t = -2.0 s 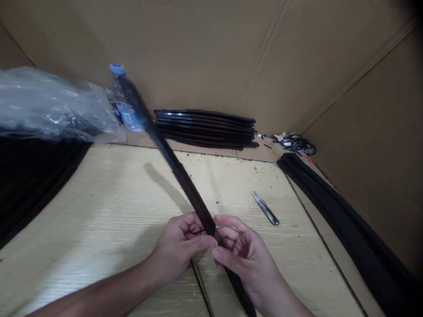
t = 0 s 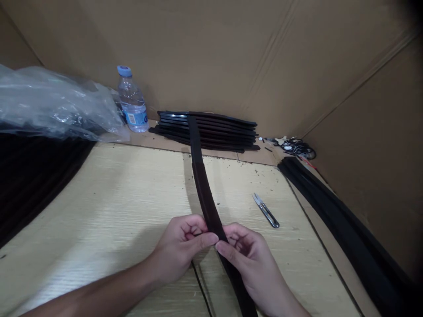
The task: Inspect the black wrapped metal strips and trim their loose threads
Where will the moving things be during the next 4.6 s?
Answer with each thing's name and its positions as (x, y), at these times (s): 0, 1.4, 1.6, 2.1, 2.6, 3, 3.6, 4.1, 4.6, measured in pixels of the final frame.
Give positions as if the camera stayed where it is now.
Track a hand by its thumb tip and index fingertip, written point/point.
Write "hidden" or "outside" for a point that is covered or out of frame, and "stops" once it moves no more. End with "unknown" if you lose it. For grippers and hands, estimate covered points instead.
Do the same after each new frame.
cord-wrapped black metal strip: (209, 211) (211, 215) (212, 215) (214, 217) (209, 213) (218, 215) (219, 216) (217, 214) (211, 212)
left hand: (219, 237)/(209, 243) (220, 238)/(211, 243) (221, 237)/(216, 246) (220, 235)/(217, 248) (219, 237)/(214, 237) (219, 238)/(217, 246) (220, 234)/(216, 251) (213, 221)/(205, 247) (219, 233)/(213, 239)
right hand: (214, 242)/(218, 241) (208, 257)/(216, 248) (216, 240)/(222, 248) (229, 228)/(226, 249) (216, 246)/(216, 224) (212, 257)/(230, 244) (225, 227)/(234, 247) (229, 226)/(234, 244) (222, 236)/(225, 243)

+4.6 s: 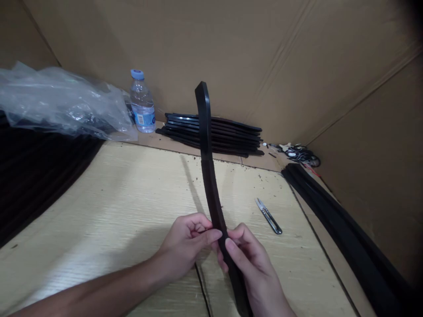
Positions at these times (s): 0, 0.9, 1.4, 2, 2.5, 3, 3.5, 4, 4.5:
thin dark cord: (203, 289) (202, 287) (200, 286) (197, 278) stops
left hand: (223, 235)/(218, 241) (222, 233)/(213, 247) (223, 240)/(214, 244) (222, 238)/(218, 236) (222, 237)/(215, 245) (221, 233)/(212, 242) (225, 236)/(218, 236) (223, 235)/(217, 246) (224, 244)/(214, 244)
right hand: (227, 238)/(229, 245) (234, 235)/(234, 246) (212, 268)/(221, 246) (223, 246)/(222, 238) (225, 240)/(227, 239) (215, 255)/(221, 239) (226, 241)/(224, 230) (227, 238)/(231, 244) (214, 259)/(219, 247)

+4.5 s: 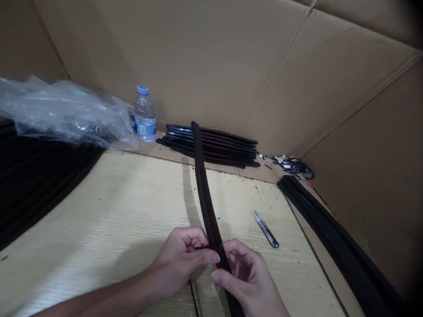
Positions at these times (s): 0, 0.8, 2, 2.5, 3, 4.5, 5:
cord-wrapped black metal strip: (210, 224) (210, 225) (210, 224) (217, 224) (217, 224) (216, 229) (225, 231)
thin dark cord: (194, 298) (195, 299) (195, 300) (196, 302) (195, 305) (205, 314) outside
left hand: (221, 257)/(211, 257) (222, 254)/(220, 257) (217, 241)/(212, 254) (219, 247)/(210, 260) (222, 249)/(208, 261) (224, 249)/(221, 261) (238, 247)/(233, 240)
right hand: (212, 273)/(216, 260) (210, 268)/(216, 255) (223, 254)/(223, 253) (218, 259)/(232, 261) (227, 240)/(229, 267) (229, 240)/(225, 258) (238, 242)/(230, 255)

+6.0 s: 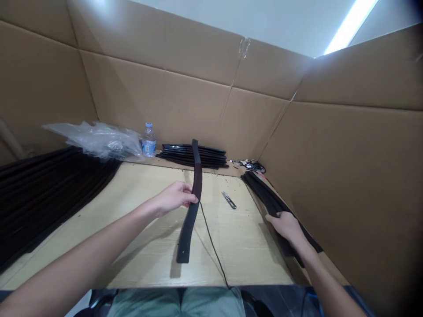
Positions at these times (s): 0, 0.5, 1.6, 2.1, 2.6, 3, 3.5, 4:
cord-wrapped black metal strip: (197, 189) (198, 194) (193, 222) stops
bare black metal strip: (278, 214) hidden (229, 238) stops
small thread snips: (229, 200) (229, 200) (230, 202) (223, 213) (212, 228) (201, 244) (200, 244) (199, 241)
thin dark cord: (212, 244) (208, 232) (230, 251) (229, 253) (234, 255) stops
left hand: (197, 202)/(198, 201) (200, 206)/(200, 204) (197, 233)/(194, 232) (197, 235)/(195, 233) (195, 234)/(195, 232) (196, 234)/(195, 232) (196, 234)/(194, 233) (196, 227)/(194, 232)

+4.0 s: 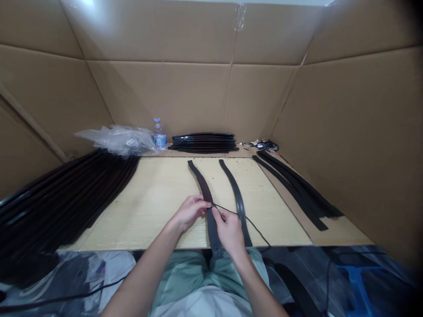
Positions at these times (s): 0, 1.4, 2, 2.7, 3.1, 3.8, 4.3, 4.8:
cord-wrapped black metal strip: (208, 199) (207, 199) (207, 199) (203, 190) (205, 176) (200, 182) (195, 185) (193, 185)
small thread snips: (216, 213) (218, 214) (218, 215) (224, 188) (220, 166) (216, 162) (215, 161) (212, 167)
thin dark cord: (246, 217) (246, 219) (247, 220) (235, 213) (228, 210) stops
left hand: (211, 201)/(210, 205) (212, 204)/(210, 205) (209, 199)/(211, 202) (209, 196)/(210, 193) (210, 185)/(209, 180) (214, 190)/(212, 185) (211, 188)/(209, 185) (210, 186)/(208, 185)
right hand: (215, 208)/(210, 218) (214, 208)/(213, 219) (214, 209)/(214, 219) (211, 189)/(211, 191) (210, 174)/(211, 176) (212, 180)/(219, 177) (219, 174)/(224, 179) (218, 185)/(220, 185)

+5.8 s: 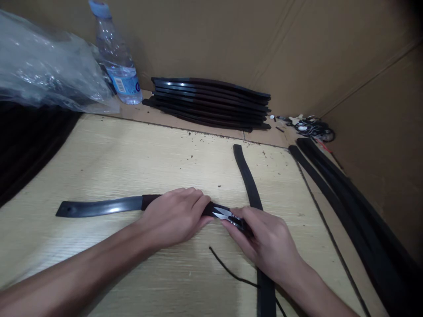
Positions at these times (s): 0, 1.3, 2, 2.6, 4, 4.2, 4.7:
small thread snips: (233, 218) (232, 218) (232, 219) (229, 215) (225, 214) stops
left hand: (214, 219)/(208, 205) (213, 219)/(207, 204) (213, 219)/(208, 204) (213, 219)/(207, 204) (208, 217)/(211, 192) (208, 217)/(212, 190) (210, 219)/(211, 196)
right hand: (229, 224)/(231, 220) (229, 222)/(230, 219) (226, 221)/(231, 224) (225, 219)/(228, 218) (222, 219)/(222, 216) (220, 219)/(220, 214) (217, 221)/(218, 211)

